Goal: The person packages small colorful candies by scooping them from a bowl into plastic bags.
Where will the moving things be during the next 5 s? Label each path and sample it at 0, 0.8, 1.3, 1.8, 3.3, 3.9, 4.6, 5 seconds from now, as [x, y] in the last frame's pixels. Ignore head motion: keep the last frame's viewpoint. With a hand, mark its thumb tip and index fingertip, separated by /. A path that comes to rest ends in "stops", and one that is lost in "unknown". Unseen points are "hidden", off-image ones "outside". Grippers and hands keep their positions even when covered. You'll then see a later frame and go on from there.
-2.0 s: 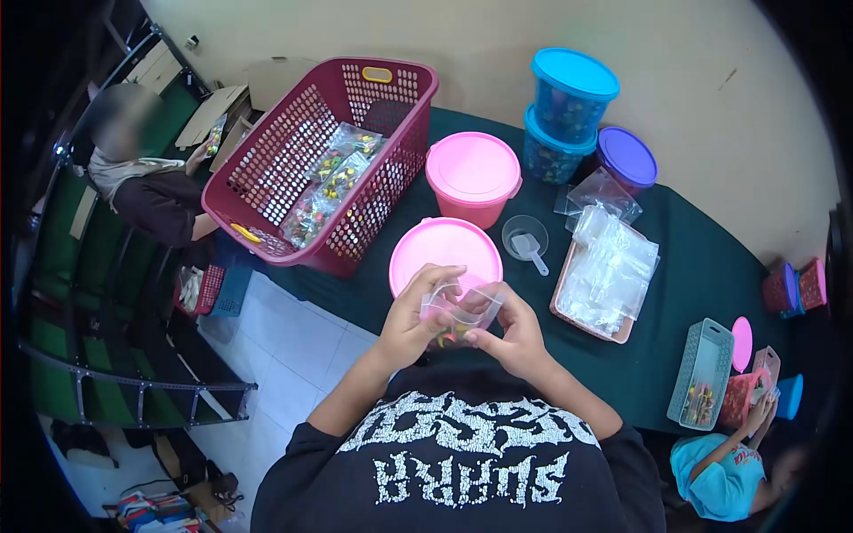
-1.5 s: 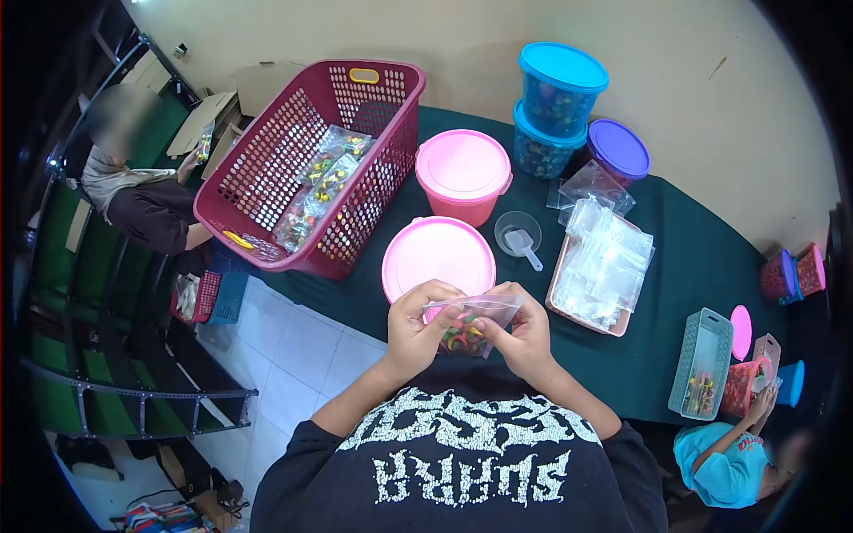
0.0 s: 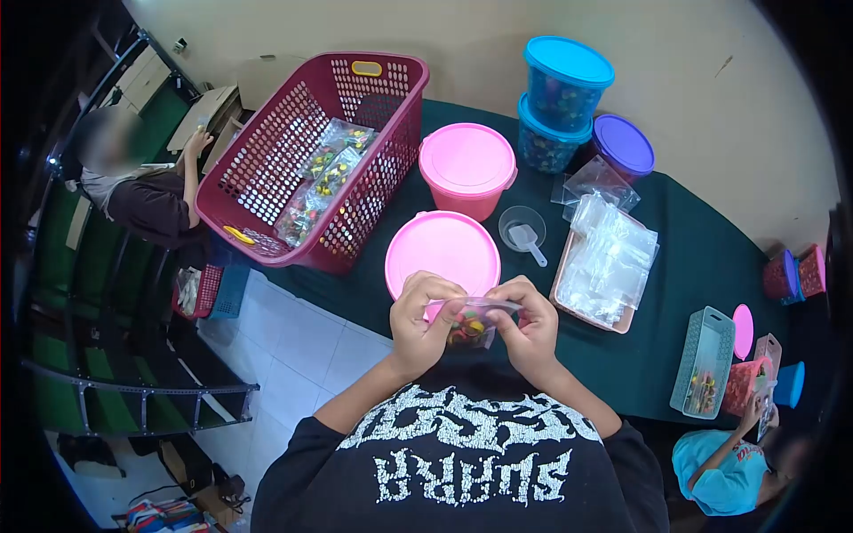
clear zip bag of candies: [471, 321] [481, 324] [486, 323] [487, 324] [488, 304] [472, 316] [392, 264] [336, 213]
left hand: [462, 301]/[454, 301] [481, 314]/[475, 309] [483, 313]/[477, 309] [485, 316]/[482, 313] [478, 317]/[477, 308] [458, 326]/[451, 322] [306, 237]/[322, 224] [275, 216]/[283, 214]
right hand: [488, 309]/[491, 304] [483, 317]/[488, 304] [489, 313]/[491, 307] [491, 314]/[494, 307] [486, 316]/[508, 296] [482, 323]/[487, 316] [363, 298]/[361, 272] [279, 223]/[288, 225]

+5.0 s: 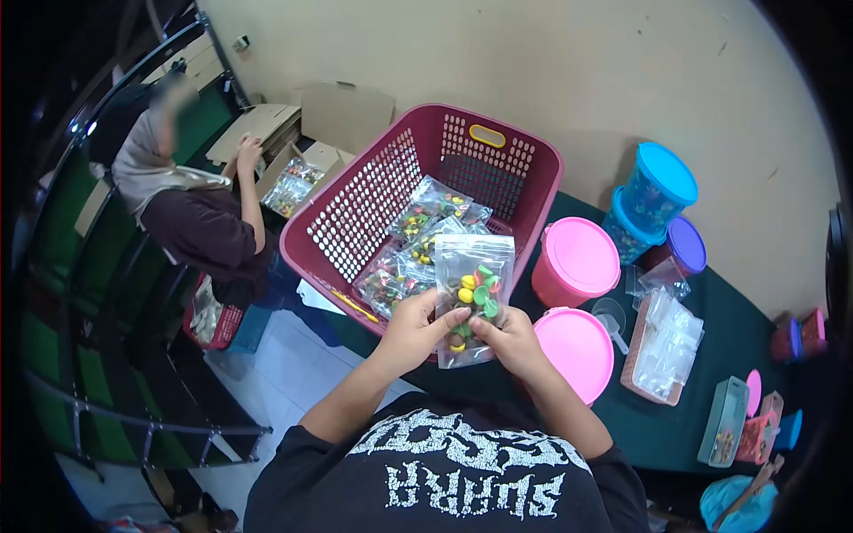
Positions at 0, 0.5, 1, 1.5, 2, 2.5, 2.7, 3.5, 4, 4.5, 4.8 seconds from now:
clear zip bag of candies: [472, 298] [440, 265] [421, 287] stops
clear zip bag: hidden hidden hidden hidden hidden hidden [662, 372] [685, 379] [652, 379] [648, 406] [638, 420]
left hand: [464, 313]/[463, 308] [411, 267]/[419, 248] [346, 250]/[333, 223] [377, 335]/[386, 326] [569, 384]/[588, 383] [655, 375]/[653, 364] [658, 376]/[653, 358] [683, 368]/[675, 372] [650, 389]/[656, 377] [640, 421]/[651, 386] [632, 440]/[660, 391]
right hand: [468, 322]/[464, 321] [461, 257]/[452, 245] [471, 219]/[480, 226] [540, 293]/[545, 285] [663, 378]/[662, 377] [681, 374]/[687, 375] [679, 374]/[681, 377] [681, 406]/[688, 402] [651, 431]/[664, 422] [647, 422]/[652, 419] [636, 422]/[641, 425]

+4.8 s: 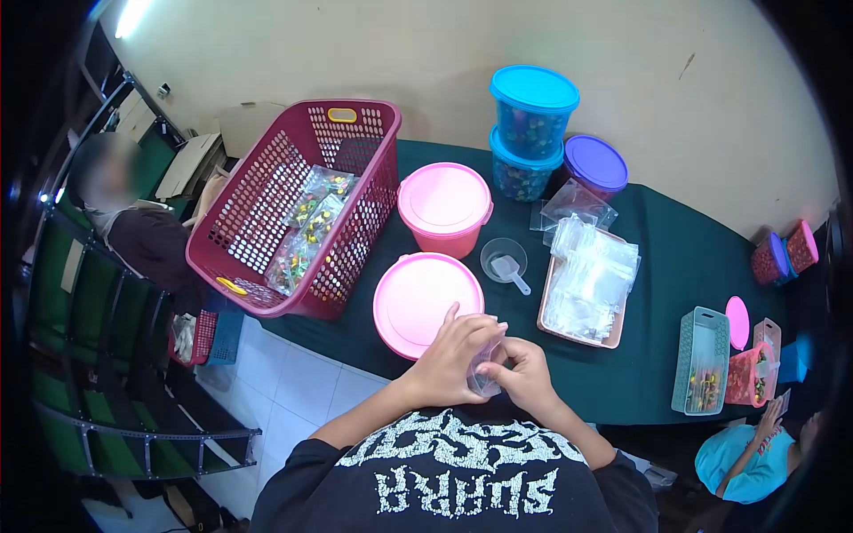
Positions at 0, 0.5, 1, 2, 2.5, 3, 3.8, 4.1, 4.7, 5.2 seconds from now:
clear zip bag: [485, 366] [407, 320] [328, 308] [348, 306] [351, 303] [367, 293] [372, 305] stops
round pink lid: [428, 305] [428, 305] [428, 306] [441, 200] stops
small translucent plastic scoop: [509, 270] [509, 270] [509, 270] [509, 270] [509, 270] [506, 268] [406, 324] [409, 312] [401, 310] [423, 294]
left hand: [493, 393]/[503, 327] [424, 332]/[410, 286] [346, 325]/[332, 271] [358, 324]/[355, 280] [360, 320]/[358, 279] [377, 306]/[375, 268] [383, 312]/[385, 278] [380, 320]/[384, 284] [377, 322]/[378, 278] [377, 319]/[376, 277]
right hand: [478, 368]/[495, 373] [469, 354]/[475, 336] [444, 361]/[446, 355] [433, 240]/[435, 236] [488, 232]/[499, 224] [516, 282]/[526, 280] [423, 347]/[428, 339] [422, 334]/[429, 329] [423, 325]/[436, 322] [441, 309]/[448, 300]

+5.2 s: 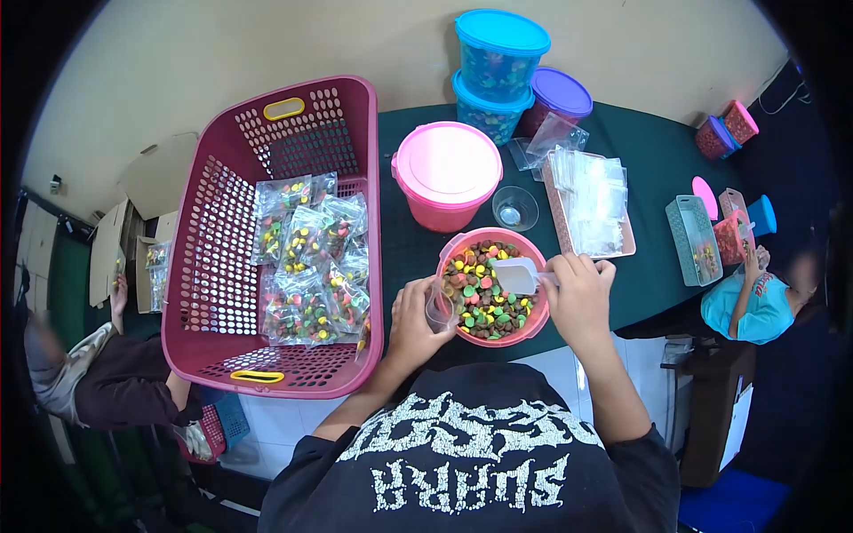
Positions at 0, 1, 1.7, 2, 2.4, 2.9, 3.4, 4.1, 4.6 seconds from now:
clear zip bag: [440, 309] [436, 310] [436, 310] [447, 314] [440, 314] [431, 309] [430, 309] [452, 318] [425, 323]
small translucent plastic scoop: [520, 276] [484, 308] [507, 291] [476, 307] [496, 280] [500, 309] [500, 305] [466, 311] [535, 264]
left hand: [452, 323]/[434, 279] [451, 321]/[431, 281] [446, 326]/[432, 279] [456, 331]/[447, 283] [460, 329]/[449, 290] [447, 319]/[429, 281] [449, 320]/[428, 281] [463, 335]/[456, 291] [427, 309]/[427, 273]
right hand: [542, 282]/[549, 271] [507, 310]/[515, 304] [534, 287]/[543, 291] [502, 294]/[514, 290] [520, 289]/[530, 283] [521, 306]/[530, 305] [525, 301]/[534, 302] [487, 302]/[499, 295] [559, 262]/[567, 258]

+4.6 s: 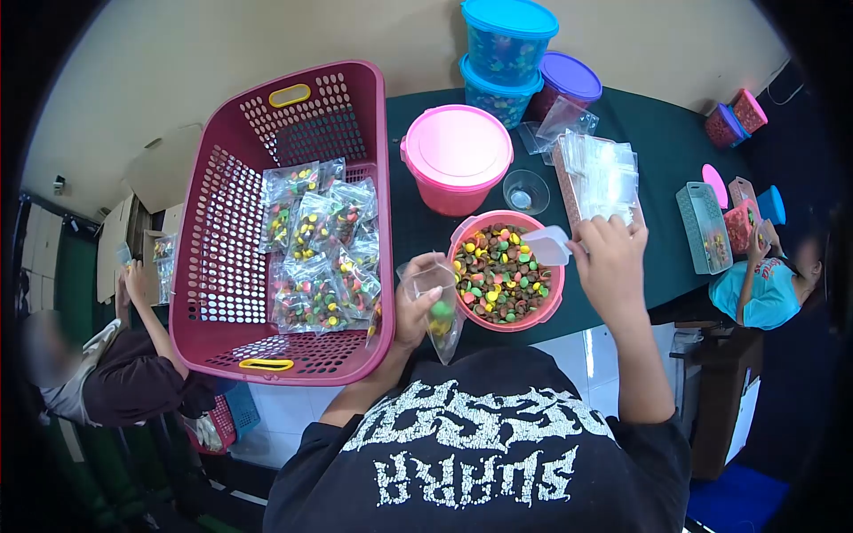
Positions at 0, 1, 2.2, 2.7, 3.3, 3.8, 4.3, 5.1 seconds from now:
clear zip bag: [437, 306] [432, 294] [435, 291] [432, 291] [445, 285] [461, 293] [464, 321] [476, 308]
small translucent plastic scoop: [549, 245] [507, 238] [503, 281] [510, 289] [522, 279] [492, 283] [485, 295] [539, 199]
left hand: [440, 292]/[439, 256] [449, 290]/[433, 261] [456, 290]/[435, 258] [454, 292]/[435, 261] [461, 296]/[443, 259] [473, 306]/[463, 261] [469, 311]/[503, 270] [474, 293]/[444, 258]
right hand: [573, 244]/[581, 239] [539, 273]/[529, 258] [526, 313]/[523, 306] [540, 296]/[542, 292] [562, 283]/[564, 280] [541, 267]/[540, 264] [508, 285]/[496, 279] [562, 202]/[562, 199]

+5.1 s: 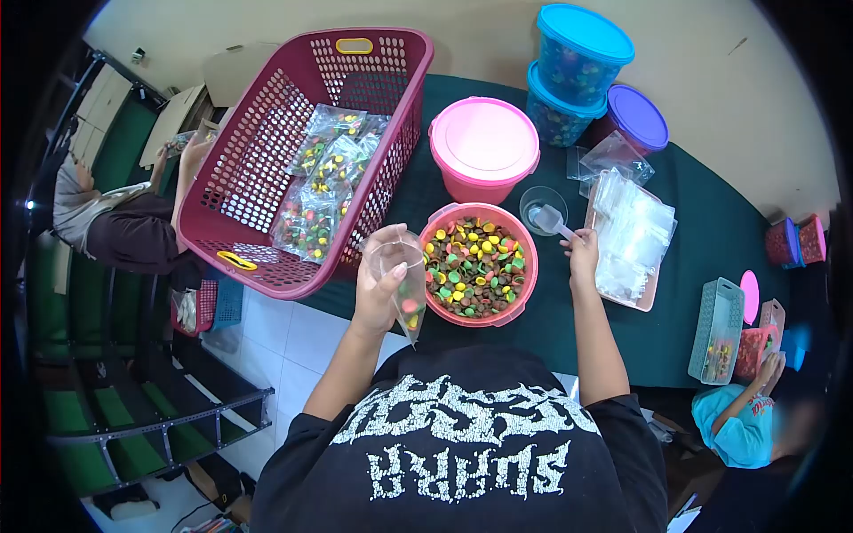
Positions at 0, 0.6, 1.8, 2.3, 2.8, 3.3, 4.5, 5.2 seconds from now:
clear zip bag: [405, 284] [386, 283] [397, 283] [530, 301] [562, 325] [560, 333] [571, 336] [575, 337]
round pink lid: [485, 137] [486, 139] [478, 262] stops
left hand: [405, 268]/[400, 227] [405, 285]/[384, 241] [408, 287]/[389, 234] [528, 308]/[519, 284] [541, 313]/[530, 309] [559, 328]/[554, 320] [570, 333]/[565, 327] [560, 338]/[560, 330]
right hand: [574, 234]/[576, 231] [505, 190]/[506, 169] [508, 324]/[513, 297] [534, 314]/[542, 288] [588, 314]/[579, 307] [582, 324]/[576, 316] [572, 330]/[576, 323] [589, 315]/[591, 312]

